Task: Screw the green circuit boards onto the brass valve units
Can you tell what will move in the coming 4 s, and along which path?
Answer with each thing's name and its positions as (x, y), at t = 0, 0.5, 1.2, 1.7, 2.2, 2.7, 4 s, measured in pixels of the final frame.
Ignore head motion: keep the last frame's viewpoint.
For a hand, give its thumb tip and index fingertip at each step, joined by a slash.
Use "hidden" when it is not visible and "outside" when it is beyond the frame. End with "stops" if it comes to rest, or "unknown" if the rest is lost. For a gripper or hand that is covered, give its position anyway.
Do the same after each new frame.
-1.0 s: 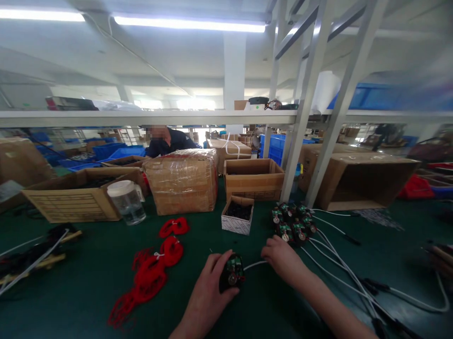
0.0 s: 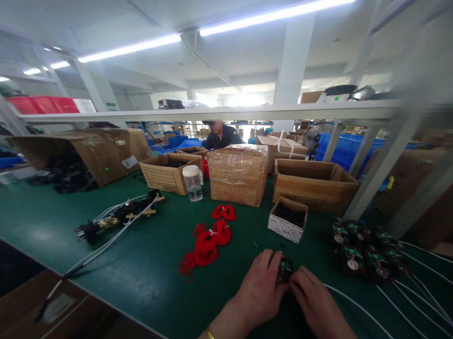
thin red wire: hidden hidden (201, 241) (246, 247) (284, 273) (287, 268) (283, 259)
left hand: (285, 290)/(284, 254) (192, 244)/(195, 245) (200, 237)/(201, 242) (247, 246)/(241, 250) (284, 275)/(281, 276) (288, 270)/(286, 279) (274, 259)/(279, 263)
right hand: (292, 282)/(290, 293) (305, 280)/(302, 278) (305, 278)/(301, 278) (299, 273)/(291, 270) (289, 282)/(289, 282) (294, 278)/(295, 281) (293, 267)/(294, 270)

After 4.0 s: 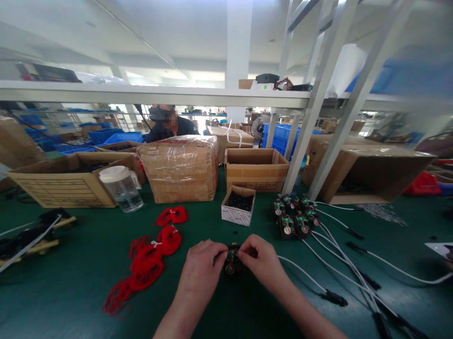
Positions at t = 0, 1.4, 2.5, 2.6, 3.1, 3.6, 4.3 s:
left hand: (222, 253)/(228, 254) (223, 251)/(229, 249) (224, 249)/(229, 247) (224, 248)/(229, 248) (223, 249)/(226, 248) (221, 265)/(227, 246) (228, 276)/(226, 246)
right hand: (242, 253)/(242, 256) (244, 252)/(241, 249) (238, 249)/(237, 248) (237, 248)/(237, 249) (239, 250)/(234, 247) (248, 269)/(236, 246) (244, 277)/(234, 247)

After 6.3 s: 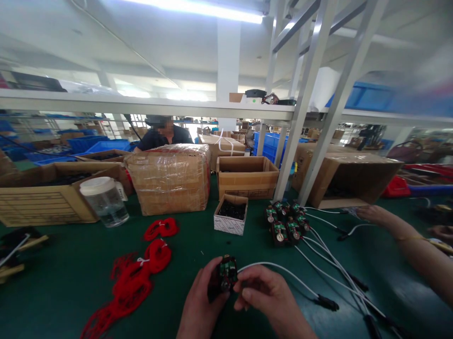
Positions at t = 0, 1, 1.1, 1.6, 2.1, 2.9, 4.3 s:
thin red wire: (234, 285) (233, 282) (233, 282) (235, 287) (231, 275) hidden hidden
right hand: (243, 296)/(240, 282) (238, 293)/(231, 283) (239, 292)/(231, 282) (242, 295)/(238, 287) (236, 277)/(234, 280) (233, 278)/(234, 285) (233, 276)/(236, 284)

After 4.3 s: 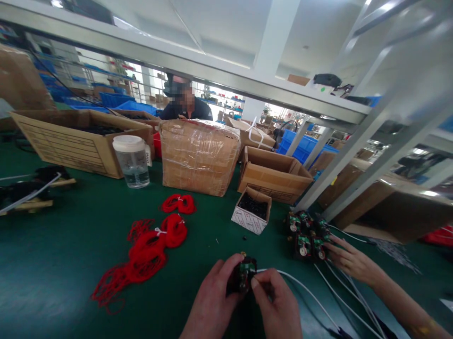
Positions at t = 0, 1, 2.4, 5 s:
right hand: (254, 279)/(254, 288) (255, 279)/(251, 278) (286, 284)/(278, 280) unknown

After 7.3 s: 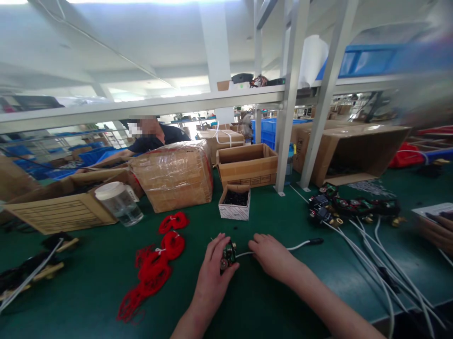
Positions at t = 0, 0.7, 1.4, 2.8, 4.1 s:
thin red wire: hidden hidden hidden (202, 245) (217, 299)
left hand: (229, 264)/(229, 239) (239, 276)/(229, 240) (157, 281)/(169, 276) (193, 239)/(191, 241) (201, 310)/(206, 296)
right hand: (257, 253)/(252, 252) (262, 247)/(257, 248) (259, 246)/(253, 237) (232, 244)/(226, 240) (246, 298)/(237, 303)

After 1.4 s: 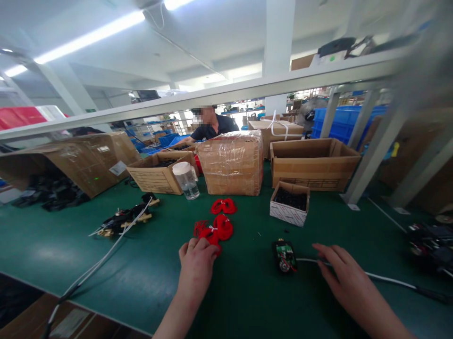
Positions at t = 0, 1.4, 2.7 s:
thin red wire: hidden (267, 242) (267, 299)
left hand: (212, 254)/(220, 253) (260, 234)/(254, 234) (250, 300)/(254, 288)
right hand: (321, 263)/(312, 248) (298, 252)/(288, 244) (304, 316)/(292, 316)

